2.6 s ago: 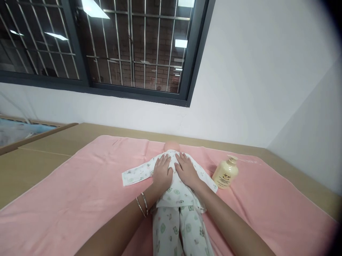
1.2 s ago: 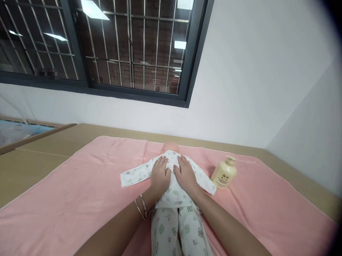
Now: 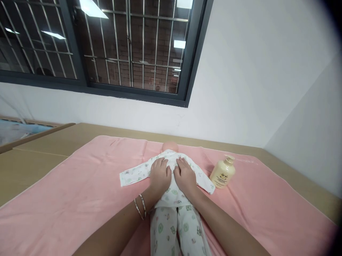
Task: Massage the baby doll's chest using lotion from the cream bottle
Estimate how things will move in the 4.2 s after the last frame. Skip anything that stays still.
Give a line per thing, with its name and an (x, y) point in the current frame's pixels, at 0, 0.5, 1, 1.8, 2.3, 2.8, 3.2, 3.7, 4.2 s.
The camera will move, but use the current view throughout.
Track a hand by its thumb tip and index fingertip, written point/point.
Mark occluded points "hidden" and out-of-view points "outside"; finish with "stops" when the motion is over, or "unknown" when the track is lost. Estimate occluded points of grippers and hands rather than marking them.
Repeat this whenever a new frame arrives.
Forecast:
right hand: (177, 167)/(176, 159) (173, 163)/(174, 154) (172, 171)/(171, 160) (174, 169)/(174, 157) (173, 167)/(173, 155) (174, 168)/(177, 159) (176, 165)/(177, 157) stops

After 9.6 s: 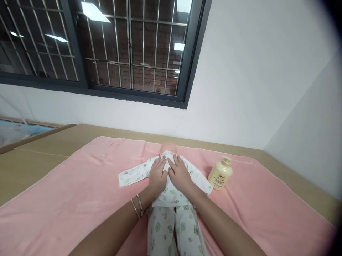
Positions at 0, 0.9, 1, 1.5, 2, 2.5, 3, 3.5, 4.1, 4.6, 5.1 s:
left hand: (163, 170)/(167, 159) (163, 171)/(166, 159) (163, 170)/(166, 159) (163, 171)/(166, 159) (163, 170)/(166, 159) (163, 167)/(166, 161) (165, 170)/(169, 164) (166, 168)/(168, 161) (165, 169)/(169, 163) stops
right hand: (171, 168)/(168, 158) (171, 168)/(170, 158) (171, 168)/(171, 158) (171, 168)/(171, 158) (173, 167)/(174, 159) (174, 167)/(173, 162) (170, 170)/(170, 161) (170, 167)/(173, 159) (172, 168)/(172, 165) (171, 171)/(169, 162) (172, 167)/(174, 163)

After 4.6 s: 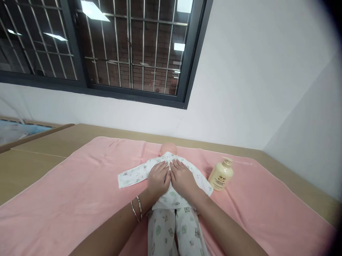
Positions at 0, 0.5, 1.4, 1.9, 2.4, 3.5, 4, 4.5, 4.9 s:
left hand: (168, 172)/(172, 168) (166, 169)/(170, 166) (166, 169)/(168, 161) (166, 169)/(168, 161) (166, 169)/(169, 161) (166, 169)/(168, 162) (166, 169)/(167, 160) (166, 169)/(169, 162) (166, 171)/(170, 168)

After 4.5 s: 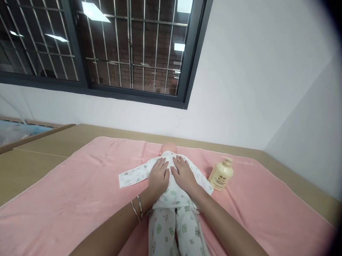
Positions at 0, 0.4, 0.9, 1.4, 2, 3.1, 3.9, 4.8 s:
right hand: (172, 167)/(173, 158) (172, 174)/(172, 164) (172, 167)/(174, 158) (172, 171)/(174, 163) (172, 171)/(170, 161) stops

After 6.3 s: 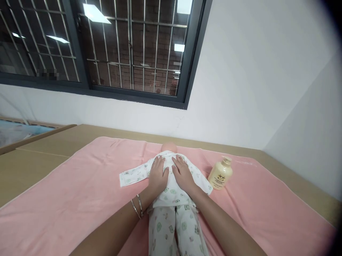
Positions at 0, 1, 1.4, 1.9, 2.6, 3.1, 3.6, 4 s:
right hand: (174, 166)/(172, 158) (175, 167)/(174, 158) (173, 167)/(173, 158) (173, 168)/(171, 158) (175, 165)/(173, 158) (174, 168)/(171, 165) (174, 167)/(172, 158) (171, 173)/(171, 163)

